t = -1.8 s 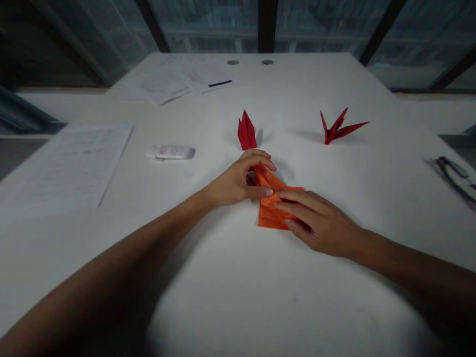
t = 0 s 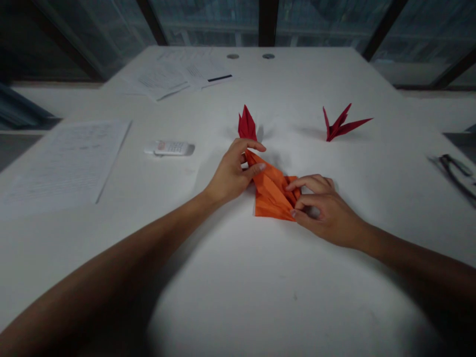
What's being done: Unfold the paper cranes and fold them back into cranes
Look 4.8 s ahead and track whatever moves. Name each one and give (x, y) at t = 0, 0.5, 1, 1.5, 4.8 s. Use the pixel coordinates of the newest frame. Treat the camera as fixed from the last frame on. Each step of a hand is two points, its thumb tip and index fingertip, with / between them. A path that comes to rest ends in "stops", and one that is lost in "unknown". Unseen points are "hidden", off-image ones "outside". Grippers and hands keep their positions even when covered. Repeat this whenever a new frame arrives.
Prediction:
orange origami paper: (273, 190) (275, 184) (276, 186) (272, 193) (277, 179)
left hand: (267, 169)/(265, 152) (270, 178)/(265, 145) (270, 170)/(262, 146) (265, 174)/(268, 156) (223, 155)/(231, 160)
right hand: (292, 210)/(299, 219) (290, 209)/(293, 215) (291, 216)/(296, 213) (285, 224)/(276, 213) (284, 211)/(277, 202)

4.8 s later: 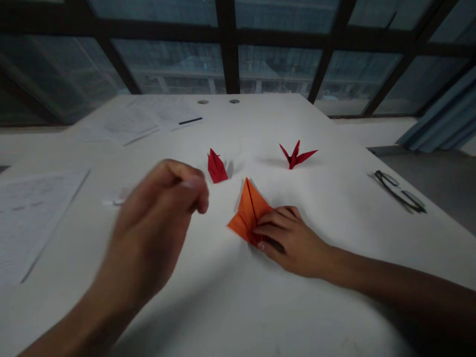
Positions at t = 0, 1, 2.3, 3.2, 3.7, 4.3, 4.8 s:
orange origami paper: (250, 212) (254, 221) (258, 250) (261, 209) (263, 220) (253, 237) (260, 240)
left hand: (186, 205)/(196, 208) (239, 217)/(246, 216) (251, 231)/(241, 226) (230, 212)/(236, 212) (234, 214)/(239, 205) (231, 222)/(246, 224) (250, 237)/(250, 222)
right hand: (260, 245)/(253, 236) (272, 222)/(264, 210) (272, 223)/(272, 223) (273, 210)/(273, 195) (272, 223)/(272, 199) (269, 253)/(261, 263) (274, 218)/(270, 209)

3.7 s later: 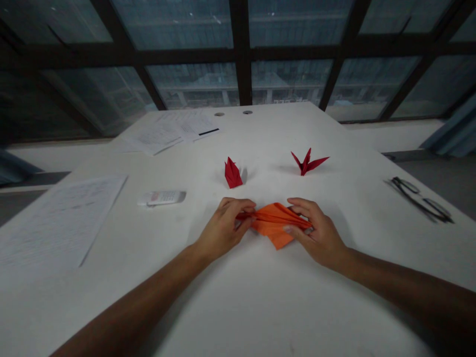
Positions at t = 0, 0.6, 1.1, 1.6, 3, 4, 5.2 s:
orange origami paper: (277, 223) (267, 238) (274, 242) (273, 241) (267, 247) (270, 238) (269, 240)
left hand: (250, 217)/(254, 208) (247, 224)/(260, 226) (264, 238)/(264, 224) (262, 239)/(272, 218) (250, 253)/(270, 239) (266, 240)/(262, 239) (257, 251)/(261, 246)
right hand: (285, 226)/(285, 203) (283, 255)/(275, 264) (288, 221)/(283, 212) (286, 228)/(281, 216) (277, 267)/(275, 252) (282, 246)/(276, 241) (276, 260)/(268, 236)

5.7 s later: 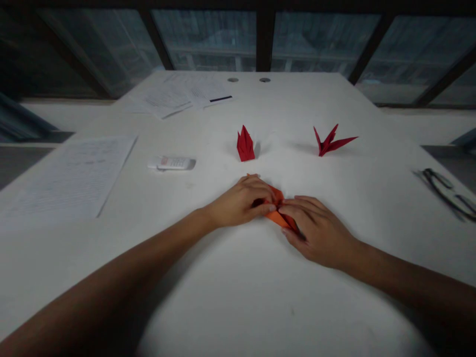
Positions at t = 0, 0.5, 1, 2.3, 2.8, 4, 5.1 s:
left hand: (276, 209)/(275, 208) (274, 202)/(269, 180) (272, 208)/(271, 185) (263, 212)/(275, 205) (264, 209)/(279, 204) (263, 200)/(278, 199) (265, 226)/(268, 218)
right hand: (286, 228)/(276, 215) (284, 232)/(275, 220) (282, 239)/(275, 228) (284, 231)/(273, 217) (282, 236)/(275, 218) (282, 236)/(278, 226) (299, 208)/(288, 205)

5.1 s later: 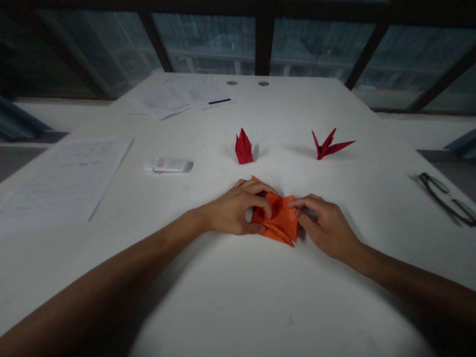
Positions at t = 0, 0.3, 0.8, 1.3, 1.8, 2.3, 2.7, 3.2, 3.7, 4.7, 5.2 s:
orange origami paper: (277, 216) (276, 213) (276, 214) (273, 204) (266, 207) (268, 211) (265, 204) (267, 202) (266, 206) (267, 215) (275, 217)
left hand: (263, 230)/(266, 222) (262, 214)/(254, 215) (272, 218)/(278, 192) (260, 194)/(262, 183) (261, 180)/(254, 190) (260, 183)/(256, 193) (261, 179)/(257, 181) (262, 218)/(268, 161) (262, 193)/(263, 167) (263, 198)/(272, 187) (271, 210)/(267, 203)
right hand: (297, 212)/(287, 209) (293, 210)/(291, 187) (293, 218)/(286, 197) (294, 217)/(288, 191) (285, 232)/(274, 222) (291, 241)/(281, 220) (279, 258)/(269, 240) (279, 260)/(269, 234) (279, 259)/(270, 240) (283, 248)/(280, 249) (289, 221)/(295, 228)

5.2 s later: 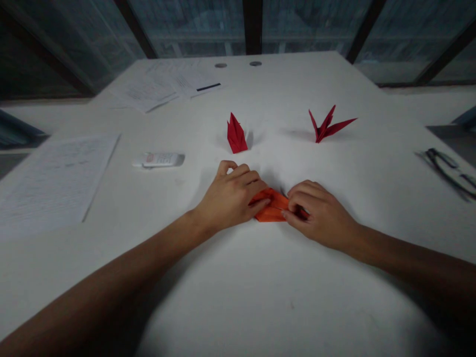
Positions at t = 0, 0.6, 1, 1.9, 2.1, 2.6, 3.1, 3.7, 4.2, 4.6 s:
orange origami paper: (273, 205) (268, 210) (266, 208) (272, 213) (272, 213) (272, 214) (265, 201) (271, 198) (272, 196) (267, 193)
left hand: (268, 198)/(265, 192) (265, 206)/(269, 203) (252, 198)/(261, 204) (268, 217)/(265, 210) (266, 215)/(265, 210) (271, 221)/(274, 211) (256, 204)/(262, 185) (264, 199)/(273, 185) (262, 200)/(271, 189) (238, 178)/(245, 172)
right hand: (288, 209)/(293, 216) (288, 208)/(277, 209) (286, 217)/(278, 213) (285, 213)/(281, 213) (286, 211)/(279, 208) (287, 213)/(273, 213) (287, 212)/(273, 205) (280, 228)/(269, 201) (279, 252)/(280, 212) (277, 253)/(279, 210)

